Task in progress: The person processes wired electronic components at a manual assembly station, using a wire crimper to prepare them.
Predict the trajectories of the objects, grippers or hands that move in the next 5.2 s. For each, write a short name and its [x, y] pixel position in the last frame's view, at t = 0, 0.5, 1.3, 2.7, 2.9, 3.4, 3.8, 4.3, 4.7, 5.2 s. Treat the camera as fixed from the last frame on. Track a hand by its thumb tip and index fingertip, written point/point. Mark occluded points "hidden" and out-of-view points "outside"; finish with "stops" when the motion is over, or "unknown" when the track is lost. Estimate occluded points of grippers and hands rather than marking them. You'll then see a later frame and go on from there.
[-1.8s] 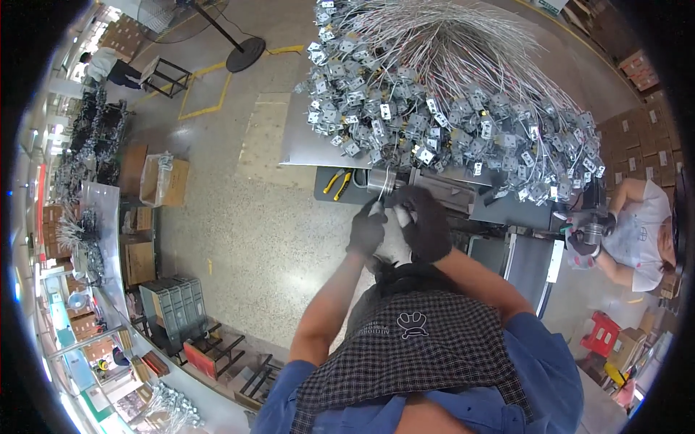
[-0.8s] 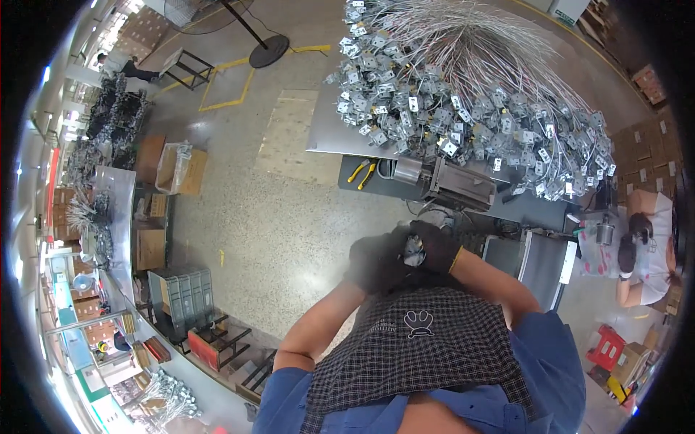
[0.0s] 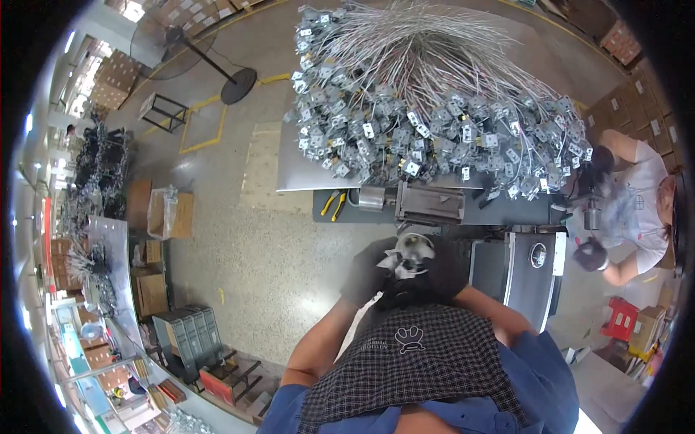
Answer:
metal thermostat with capillary wire: [412, 254] [503, 250] [537, 258] hidden hidden hidden hidden hidden hidden hidden
metal thermostat with capillary wire: hidden hidden [369, 183] hidden hidden [371, 222] [370, 225] [377, 265] [388, 274] [399, 253]
left hand: [392, 259]/[393, 243] [375, 147]/[369, 111] [354, 193]/[359, 175] [243, 382]/[247, 378] [326, 385]/[328, 381] [373, 234]/[373, 224] [368, 240]/[368, 232] [383, 281]/[370, 255] [391, 290]/[379, 254] [381, 248]/[382, 240]
right hand: [419, 257]/[420, 242] [504, 253]/[508, 244] [542, 257]/[549, 252] [374, 220]/[365, 227] [377, 223]/[368, 230] [382, 225]/[380, 208] [361, 216]/[364, 177] [371, 245]/[362, 247] [372, 248]/[369, 264] [395, 262]/[391, 249]

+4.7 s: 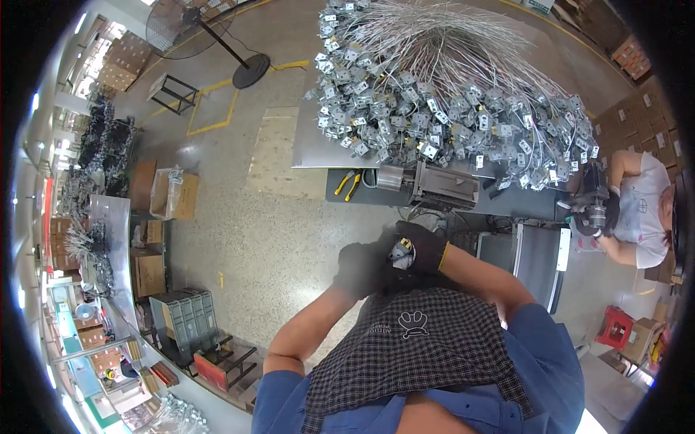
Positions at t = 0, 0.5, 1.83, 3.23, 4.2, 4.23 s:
metal thermostat with capillary wire: [403, 253] [415, 231] [545, 265] hidden hidden hidden
metal thermostat with capillary wire: hidden hidden [392, 219] [327, 350] [394, 257] [386, 257]
left hand: [405, 269]/[395, 232] [399, 225]/[399, 217] [377, 236]/[374, 230] [297, 364]/[294, 358] [376, 271]/[377, 264] [381, 253]/[382, 246]
right hand: [388, 225]/[385, 242] [412, 239]/[408, 226] [496, 257]/[496, 250] [379, 227]/[367, 233] [386, 228]/[383, 221] [394, 223]/[394, 211]

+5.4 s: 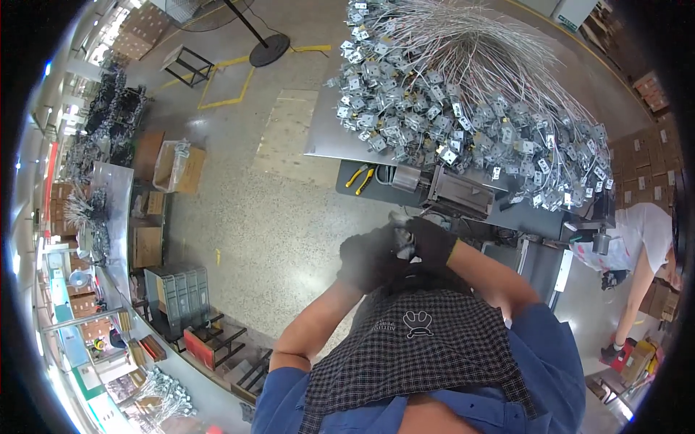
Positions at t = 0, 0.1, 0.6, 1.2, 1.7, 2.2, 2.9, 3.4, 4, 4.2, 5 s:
metal thermostat with capillary wire: [403, 240] [398, 235] [411, 214] [522, 222] [554, 258] [550, 298] hidden hidden hidden hidden hidden
metal thermostat with capillary wire: hidden hidden hidden hidden hidden [396, 215] [378, 272] [376, 272] [373, 273] [374, 272] [377, 283]
left hand: [409, 255]/[392, 236] [404, 247]/[394, 223] [388, 220]/[388, 216] [416, 197]/[415, 168] [402, 125]/[409, 107] [395, 220]/[393, 220] [384, 270]/[379, 260] [387, 270]/[383, 266] [375, 275]/[377, 265] [378, 270]/[373, 260] [380, 285]/[386, 277]
right hand: [397, 245]/[388, 227] [395, 237]/[386, 228] [400, 229]/[399, 212] [493, 243]/[499, 224] [547, 268]/[552, 261] [470, 247]/[473, 234] [403, 223]/[404, 210] [395, 206]/[389, 210] [398, 232]/[393, 215] [398, 233]/[396, 215] [401, 224]/[394, 208]

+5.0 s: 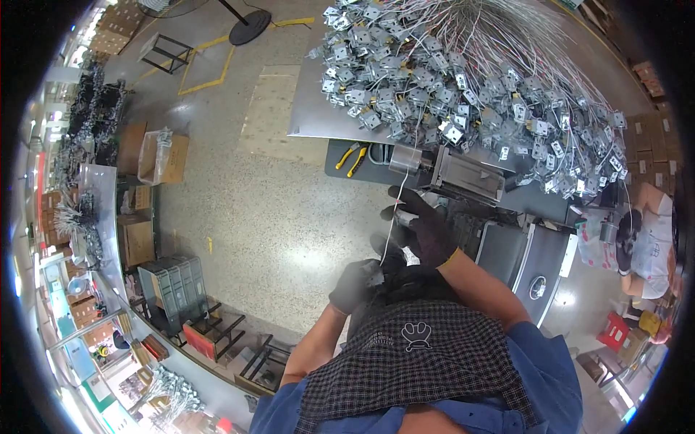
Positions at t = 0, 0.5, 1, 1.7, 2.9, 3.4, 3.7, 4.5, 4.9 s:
metal thermostat with capillary wire: [376, 278] [372, 281] [398, 266] [499, 285] [422, 235] [405, 242] [406, 246] [435, 232] [451, 231]
metal scissors: hidden hidden hidden hidden [316, 273] [324, 277] [326, 281] [327, 283] [377, 165]
left hand: [380, 277]/[385, 268] [375, 274]/[383, 274] [381, 249]/[381, 238] [389, 168]/[379, 147] [321, 302]/[315, 257] [307, 303]/[318, 264] [307, 305]/[318, 270] [331, 299]/[331, 264] [382, 178]/[375, 168]
right hand: [401, 214]/[392, 194] [397, 215]/[393, 205] [409, 237]/[401, 231] [500, 284]/[498, 271] [439, 247]/[407, 225] [425, 248]/[392, 230] [427, 251]/[396, 233] [455, 244]/[421, 216] [449, 230]/[439, 202]

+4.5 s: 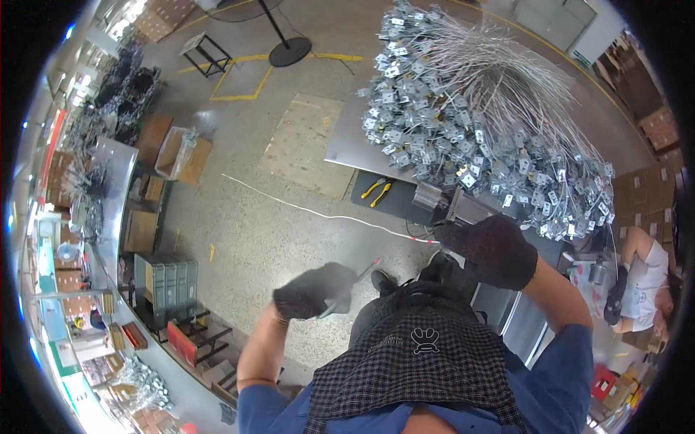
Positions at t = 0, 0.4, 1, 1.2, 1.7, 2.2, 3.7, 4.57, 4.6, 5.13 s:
metal thermostat with capillary wire: [451, 247] [467, 245] [463, 257] [451, 256] [415, 272] [394, 273] [392, 278] [443, 243] [444, 244] [459, 246]
metal scissors: [347, 290] [397, 200] hidden hidden hidden hidden hidden hidden hidden hidden
left hand: [348, 305]/[354, 273] [400, 212]/[395, 203] [436, 265]/[444, 258] [430, 258]/[436, 253] [408, 269]/[411, 259] [393, 276]/[390, 256] [379, 291]/[382, 282] [429, 253]/[427, 222] [430, 255]/[426, 224] [424, 251]/[421, 235]
right hand: [465, 259]/[442, 233] [460, 250]/[455, 227] [460, 228]/[454, 214] [457, 217]/[450, 201] [447, 208]/[442, 197] [428, 226]/[429, 216] [421, 240]/[419, 238] [420, 216]/[423, 199] [422, 219]/[419, 207] [425, 252]/[421, 246]

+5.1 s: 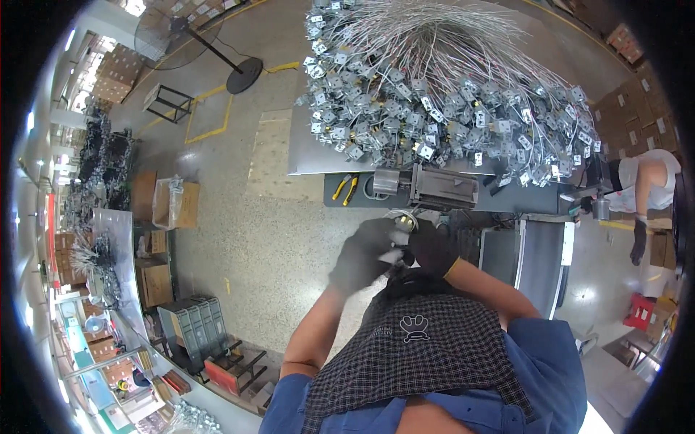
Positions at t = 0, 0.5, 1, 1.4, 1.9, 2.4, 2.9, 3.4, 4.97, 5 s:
metal thermostat with capillary wire: [403, 233] [429, 230] [521, 222] [544, 237] [547, 258] [550, 294] hidden hidden hidden hidden
metal thermostat with capillary wire: hidden hidden hidden hidden [326, 146] [358, 230] [371, 275] [340, 339] [332, 359] [332, 359]
left hand: [389, 240]/[383, 225] [407, 233]/[408, 215] [369, 206]/[368, 193] [318, 138]/[311, 124] [326, 152]/[330, 150] [354, 224]/[366, 231] [379, 276]/[376, 271] [345, 343]/[342, 339] [338, 363]/[337, 359] [336, 363]/[335, 359]
right hand: [391, 241]/[388, 235] [415, 232]/[408, 232] [514, 229]/[517, 219] [543, 248]/[554, 241] [536, 247]/[553, 231] [420, 213]/[418, 189] [390, 205]/[385, 216] [373, 221]/[370, 229] [378, 213]/[372, 218] [379, 216]/[373, 221]

